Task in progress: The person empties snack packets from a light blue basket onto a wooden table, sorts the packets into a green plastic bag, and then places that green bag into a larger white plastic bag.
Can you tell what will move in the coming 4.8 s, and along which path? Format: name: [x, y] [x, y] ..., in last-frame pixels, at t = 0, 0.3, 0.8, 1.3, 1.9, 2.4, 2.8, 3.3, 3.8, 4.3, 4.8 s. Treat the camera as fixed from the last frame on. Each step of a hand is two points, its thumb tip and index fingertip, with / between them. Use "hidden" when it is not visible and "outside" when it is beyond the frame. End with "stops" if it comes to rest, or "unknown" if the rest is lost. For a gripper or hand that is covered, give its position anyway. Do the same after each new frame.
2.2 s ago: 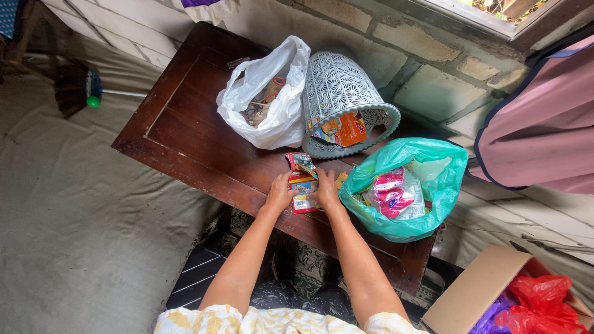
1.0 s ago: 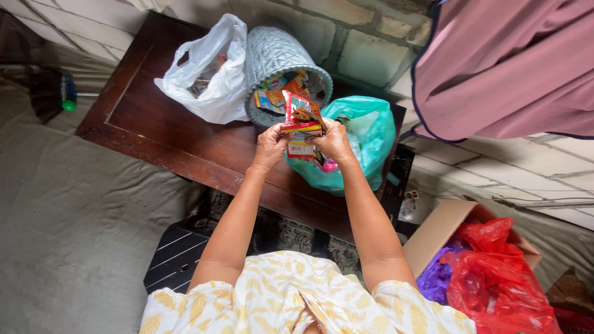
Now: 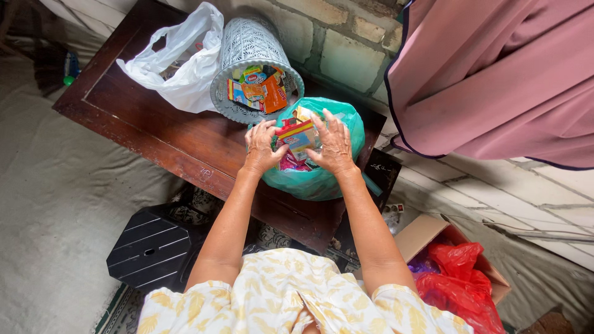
light blue plastic basket: [253, 72] [253, 72] [253, 72] [253, 72] [251, 73] [248, 54] [251, 74] [251, 62] [244, 62] [247, 77] [250, 76]
bunch of red and yellow snack packets: [297, 135] [291, 141] [283, 148] [283, 155] stops
bunch of red-blue, green and orange sachets: hidden hidden hidden hidden hidden hidden hidden hidden [229, 97] [229, 97] [242, 105]
left hand: [286, 148]/[280, 130] [273, 147]/[265, 121] [252, 118]/[253, 119] [242, 118]/[233, 109] [221, 91]/[211, 89] [215, 101]/[216, 104] [221, 119]/[214, 115] [219, 114]/[212, 106] [218, 101]/[212, 98] [201, 95]/[199, 92] [205, 97]/[201, 94]
right hand: [307, 153]/[312, 115] [293, 152]/[296, 119] [293, 150]/[299, 132] [292, 131]/[300, 122] [289, 68]/[304, 73] [295, 97]/[297, 82] [298, 115]/[301, 98] [302, 110]/[302, 93] [289, 81]/[296, 81] [270, 91]/[299, 69] [234, 114]/[247, 81]

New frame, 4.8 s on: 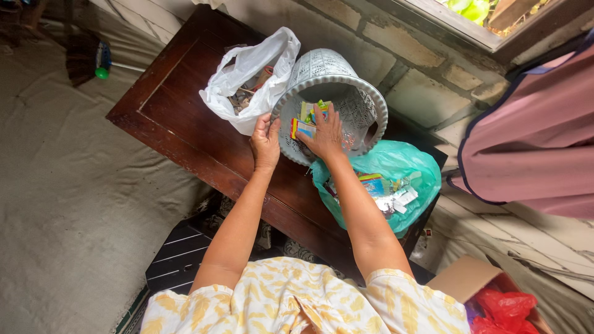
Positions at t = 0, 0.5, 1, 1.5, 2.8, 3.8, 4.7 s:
light blue plastic basket: [328, 104] [325, 95] [325, 80] [309, 84] [302, 110] [171, 139] [163, 120]
bunch of red-blue, green and orange sachets: [305, 126] [301, 118] [299, 150] [287, 183] stops
left hand: [279, 120]/[274, 115] [274, 122]/[272, 117] [271, 117]/[269, 111] [262, 117]/[259, 112] [259, 152]/[259, 146] [152, 186]/[155, 180] [165, 175]/[165, 166]
right hand: [298, 135]/[317, 104] [293, 126]/[305, 110] [298, 159]/[304, 139] [309, 166]/[317, 156] [352, 131]/[353, 120] [232, 138]/[234, 131] [251, 129]/[249, 126]

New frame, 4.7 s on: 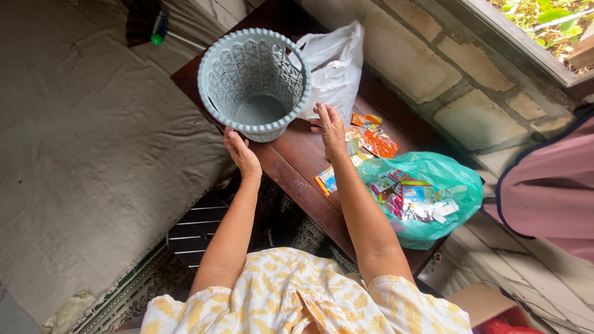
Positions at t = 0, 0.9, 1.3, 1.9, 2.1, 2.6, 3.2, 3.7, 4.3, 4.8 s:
bunch of orange snack packets: [376, 142] [376, 142] [364, 136] [357, 133] [358, 135] [352, 139] [378, 135] [413, 177] [445, 163] [445, 163]
left hand: [231, 134]/[228, 126] [323, 150]/[311, 140] [335, 144]/[322, 131] [345, 148]/[344, 122] [347, 147]/[350, 119] [348, 135]/[345, 131] [375, 132]/[372, 128] [420, 179]/[417, 171] [385, 195]/[392, 158] [390, 178]/[401, 155]
right hand: [322, 107]/[317, 104] [373, 147]/[390, 129] [369, 154]/[386, 126] [372, 150]/[378, 109] [373, 146]/[375, 108] [365, 140]/[365, 130] [396, 134]/[398, 126] [432, 186]/[440, 168] [443, 203]/[449, 185] [491, 192]/[492, 179]

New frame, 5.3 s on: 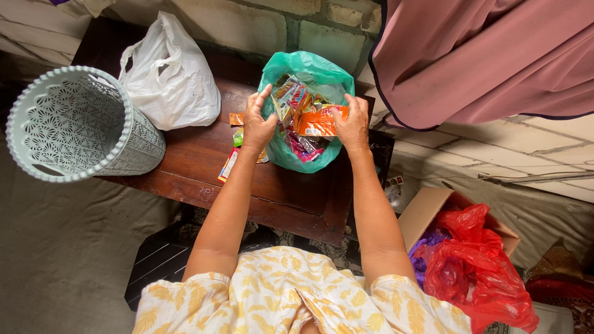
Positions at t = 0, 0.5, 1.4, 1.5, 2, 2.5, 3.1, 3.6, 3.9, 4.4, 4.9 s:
green plastic bag: [306, 111] [310, 99] [313, 101] [315, 93] [323, 84] [307, 81] stops
bunch of red-blue, green and orange sachets: [230, 162] [230, 162] [230, 162] [230, 162] [230, 162] [230, 162] [230, 162] [228, 155] [223, 143] [221, 144] [224, 149]
left hand: [272, 115]/[270, 84] [282, 90]/[274, 61] [274, 93]/[276, 93] [275, 79]/[279, 80] [279, 88]/[281, 79] [239, 108]/[234, 98] [221, 162]/[203, 148] [223, 172]/[205, 151] [217, 160]/[199, 141] [216, 144]/[208, 133] [219, 142]/[215, 134]
right hand: [335, 112]/[349, 94] [357, 99]/[359, 86] [352, 83]/[352, 83] [365, 81]/[362, 80] [350, 108]/[355, 108] [302, 108]/[316, 88] [253, 157]/[242, 141] [246, 170]/[233, 128] [242, 163]/[226, 118] [232, 149]/[221, 121] [232, 149]/[230, 133]

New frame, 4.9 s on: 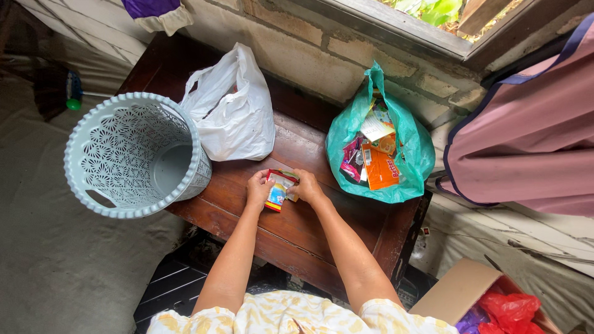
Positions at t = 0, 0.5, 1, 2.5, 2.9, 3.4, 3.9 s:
green plastic bag: [380, 144] [380, 144] [380, 144] [358, 155] [338, 162] [347, 175] [341, 161]
bunch of red-blue, green and orange sachets: [279, 189] [290, 188] [346, 174] [350, 192] stops
left hand: [275, 180]/[272, 171] [284, 182]/[281, 172] [343, 166]/[340, 154] [306, 150]/[321, 143] [285, 171]/[285, 169] [274, 162]/[277, 162] [308, 165]/[306, 161]
right hand: [288, 193]/[289, 175] [299, 196]/[300, 180] [357, 185]/[362, 170] [414, 164]/[418, 147] [383, 175]/[389, 167] [420, 167]/[411, 162] [347, 176]/[367, 152]

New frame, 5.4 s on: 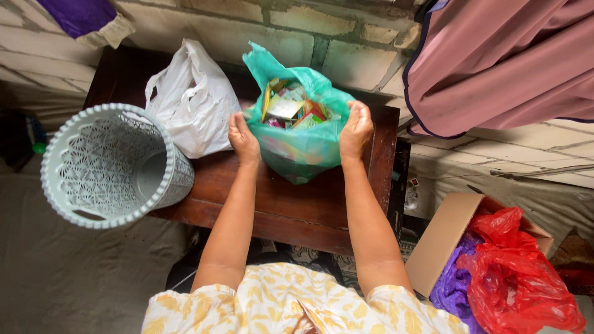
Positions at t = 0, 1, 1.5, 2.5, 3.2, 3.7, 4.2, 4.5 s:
green plastic bag: [297, 121] [279, 164] [279, 158] [276, 154] [284, 158] [280, 158] [275, 165] [277, 165]
left hand: [238, 113]/[248, 118] [212, 150]/[218, 153] [250, 167]/[245, 166] [265, 169]/[256, 155] [256, 161]/[252, 153] [225, 147]/[231, 140] [237, 145]/[234, 149] [219, 154]/[232, 152]
right hand: [355, 104]/[350, 102] [329, 128]/[327, 123] [312, 138]/[313, 141] [284, 170]/[293, 151] [296, 158]/[300, 151] [320, 130]/[323, 131] [300, 139]/[301, 138] [325, 122]/[318, 119]

